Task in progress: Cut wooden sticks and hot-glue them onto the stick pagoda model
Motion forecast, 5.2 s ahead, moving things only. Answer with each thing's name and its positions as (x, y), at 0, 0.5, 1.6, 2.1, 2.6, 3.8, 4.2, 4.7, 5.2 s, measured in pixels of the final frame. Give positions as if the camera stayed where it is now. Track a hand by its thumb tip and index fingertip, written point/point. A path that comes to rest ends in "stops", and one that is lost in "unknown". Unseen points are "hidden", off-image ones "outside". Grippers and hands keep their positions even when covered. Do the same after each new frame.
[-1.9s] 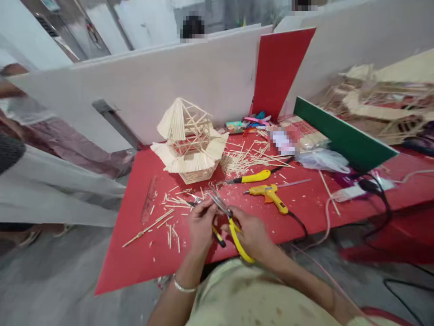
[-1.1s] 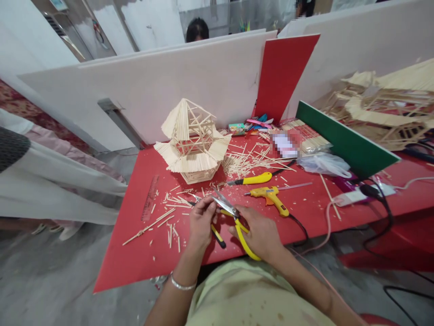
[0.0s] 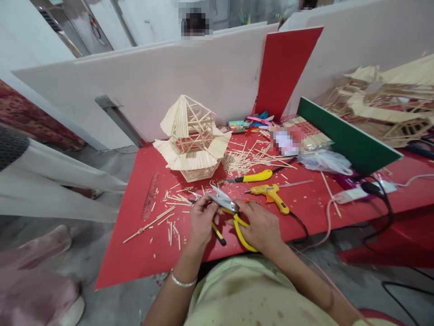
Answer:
left hand: (219, 202)/(217, 201) (218, 203)/(215, 197) (206, 198)/(203, 197) (212, 203)/(207, 199) (215, 205)/(212, 202) (207, 203)/(210, 207) (210, 205)/(212, 212) (212, 204)/(214, 203) (216, 205)/(215, 210)
right hand: (235, 218)/(236, 201) (235, 219)/(232, 202) (235, 220)/(231, 204) (235, 220)/(231, 203) (236, 219)/(230, 202) (233, 219)/(225, 205) (238, 219)/(228, 206) (243, 218)/(236, 206) (240, 222)/(231, 209)

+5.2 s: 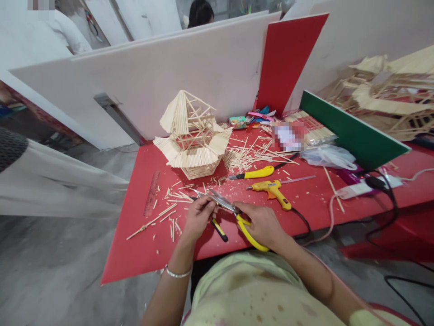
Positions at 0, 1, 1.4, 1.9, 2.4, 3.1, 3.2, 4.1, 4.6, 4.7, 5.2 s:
scissors with yellow and red handles: (237, 213) (238, 213) (242, 214) (241, 213) (239, 213) (250, 210) (249, 210) (248, 213) stops
short wooden stick: (212, 199) (213, 200) (217, 200) (215, 201) (214, 199) (216, 197) (217, 198) (206, 186) (196, 165) (197, 162) (194, 160)
left hand: (217, 202)/(217, 207) (217, 203)/(219, 207) (218, 202)/(221, 203) (219, 202)/(220, 209) (218, 200)/(220, 203) (216, 199)/(218, 199) (218, 201)/(218, 199) (204, 187)/(207, 185) (199, 168)/(199, 165) (199, 166)/(199, 163) (195, 161)/(196, 162)
right hand: (242, 218)/(233, 206) (243, 219)/(233, 204) (246, 218)/(237, 205) (246, 218)/(235, 205) (244, 219)/(235, 203) (255, 217)/(254, 203) (253, 218)/(253, 207) (211, 191)/(207, 185) (202, 169)/(199, 169) (202, 168)/(198, 169) (198, 168)/(192, 169)

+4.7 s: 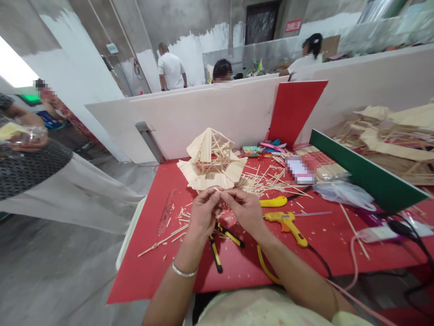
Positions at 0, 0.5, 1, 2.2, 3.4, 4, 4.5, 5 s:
yellow hot glue gun: (286, 221) (286, 221) (285, 219) (247, 128) (226, 132) (226, 131) (225, 130) (210, 131)
short wooden stick: (219, 189) (217, 186) (213, 184) (197, 163) stops
left hand: (222, 193)/(220, 190) (218, 188)/(217, 188) (217, 185)/(215, 184) (200, 162)/(199, 164) (200, 159)/(198, 161) (201, 160)/(198, 161) (200, 161)/(197, 162) (198, 163)/(196, 164)
right hand: (224, 195)/(219, 195) (220, 194)/(213, 194) (276, 205)/(271, 201) (237, 145)/(251, 140) (226, 143)/(235, 131) (225, 142)/(234, 128) (225, 141)/(234, 128) (220, 136)/(218, 125)

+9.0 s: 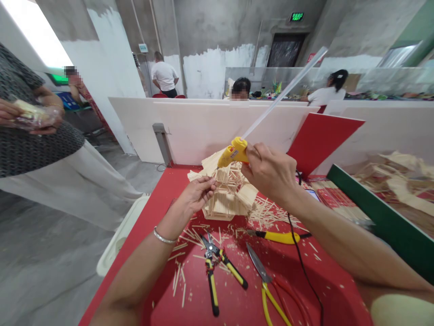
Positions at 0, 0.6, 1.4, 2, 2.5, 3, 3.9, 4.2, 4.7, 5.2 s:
yellow hot glue gun: (235, 151) (236, 150) (236, 151) (235, 151) (235, 151) (234, 154) (232, 159) (232, 160) (235, 155) (235, 151)

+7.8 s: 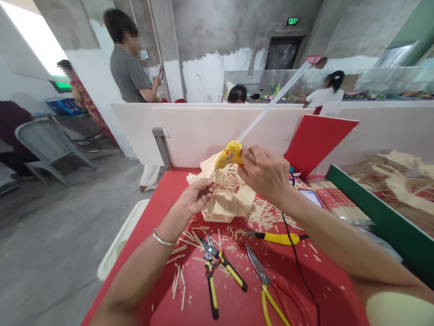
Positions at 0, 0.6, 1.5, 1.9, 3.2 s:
yellow hot glue gun: (231, 154) (232, 154) (230, 154) (233, 153) (308, 276)
left hand: (212, 182)/(212, 183) (211, 181)/(211, 182) (210, 181)/(211, 182) (210, 182)/(211, 182) (235, 269)/(234, 283)
right hand: (244, 161)/(242, 148) (244, 161)/(243, 148) (243, 162)/(241, 148) (245, 161)/(243, 148) (296, 271)/(291, 263)

